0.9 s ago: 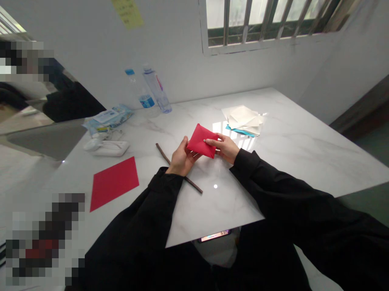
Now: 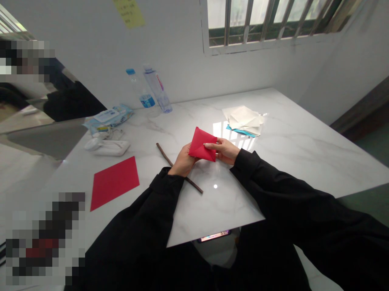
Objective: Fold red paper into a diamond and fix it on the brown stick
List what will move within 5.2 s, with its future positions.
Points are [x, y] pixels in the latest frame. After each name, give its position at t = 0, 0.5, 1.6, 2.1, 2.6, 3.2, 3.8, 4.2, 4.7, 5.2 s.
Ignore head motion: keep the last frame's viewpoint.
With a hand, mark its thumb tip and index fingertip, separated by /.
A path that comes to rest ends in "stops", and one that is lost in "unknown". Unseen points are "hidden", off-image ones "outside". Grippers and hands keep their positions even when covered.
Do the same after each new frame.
folded red paper: [202, 144] [202, 145] [203, 145] [202, 144] [202, 145] [203, 144] [205, 141] [205, 141] [208, 141] [211, 141]
brown stick: [179, 171] [179, 171] [179, 171] [179, 171] [179, 171] [179, 171] [178, 172] [190, 169] [181, 179] [174, 172]
left hand: [207, 148]/[208, 144] [206, 148]/[207, 145] [205, 147]/[205, 146] [205, 146]/[204, 147] [206, 147]/[206, 146] [206, 147]/[206, 146] [180, 149]/[178, 146] [181, 146]/[187, 143] [181, 150]/[178, 139] [185, 151]/[186, 141]
right hand: [204, 145]/[203, 142] [203, 146]/[203, 143] [203, 146]/[203, 143] [203, 145]/[203, 143] [203, 145]/[203, 143] [203, 144]/[203, 143] [205, 142]/[205, 141] [206, 142]/[205, 140] [210, 140]/[207, 140] [211, 141]/[206, 142]

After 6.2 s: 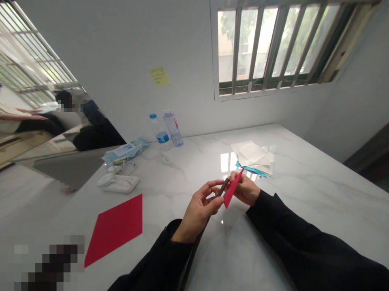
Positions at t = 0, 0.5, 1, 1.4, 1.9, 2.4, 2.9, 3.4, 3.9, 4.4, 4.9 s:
folded red paper: [233, 188] [232, 186] [231, 184] [234, 188] [232, 187] [232, 187] [237, 192] [237, 191] [232, 189] [226, 182] [223, 180]
brown stick: [200, 235] [200, 236] [199, 236] [199, 237] [198, 237] [198, 238] [197, 238] [197, 239] [196, 238] [200, 252] [204, 249]
left hand: [228, 199]/[225, 184] [225, 196]/[226, 183] [220, 189]/[224, 182] [221, 192]/[226, 184] [221, 190]/[226, 184] [222, 192]/[226, 184] [222, 196]/[228, 187] [222, 196]/[228, 188] [221, 194]/[226, 186] [220, 189]/[221, 185] [220, 188]/[218, 183]
right hand: [230, 185]/[232, 184] [231, 183]/[232, 182] [231, 185]/[231, 183] [232, 187]/[235, 185] [233, 186]/[233, 184] [232, 187]/[234, 184] [234, 191]/[237, 186] [234, 191]/[237, 186] [232, 188]/[234, 184] [226, 183]/[225, 177] [222, 181]/[221, 175]

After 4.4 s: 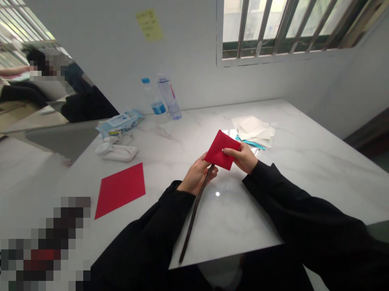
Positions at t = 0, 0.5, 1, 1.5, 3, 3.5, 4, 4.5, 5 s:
folded red paper: [222, 150] [220, 150] [218, 150] [218, 151] [217, 139] [215, 138] [220, 145] [214, 137] [216, 138]
brown stick: [196, 206] [199, 204] [195, 202] [198, 203] [197, 185] [198, 181] [194, 186] [194, 183] [191, 185]
left hand: [217, 156]/[218, 154] [216, 157]/[215, 153] [216, 157]/[214, 155] [216, 159]/[215, 153] [213, 158]/[211, 150] [211, 156]/[207, 148] [214, 160]/[212, 153] [210, 155]/[207, 149] [210, 155]/[207, 152]
right hand: [223, 151]/[222, 146] [219, 150]/[218, 146] [218, 149]/[219, 146] [218, 150]/[217, 147] [226, 140]/[226, 137] [219, 148]/[213, 153] [226, 144]/[225, 129] [222, 154]/[215, 152] [228, 149]/[225, 139]

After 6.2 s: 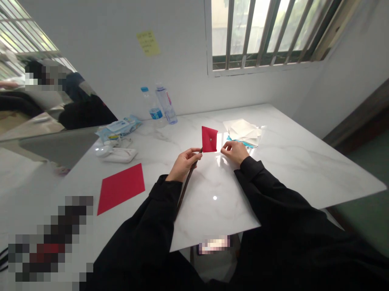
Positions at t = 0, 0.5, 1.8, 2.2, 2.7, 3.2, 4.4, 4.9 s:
folded red paper: [209, 139] [212, 141] [210, 141] [207, 135] [198, 132] [204, 136] [206, 138] [207, 138]
left hand: [205, 155]/[203, 151] [206, 156]/[205, 152] [205, 156]/[204, 152] [201, 151]/[200, 148] [195, 147]/[193, 146] [199, 149]/[198, 147] [201, 151]/[200, 149] [202, 151]/[200, 149]
right hand: [223, 150]/[224, 149] [225, 146]/[224, 129] [227, 144]/[227, 127] [223, 153]/[219, 155] [217, 158]/[211, 158] stops

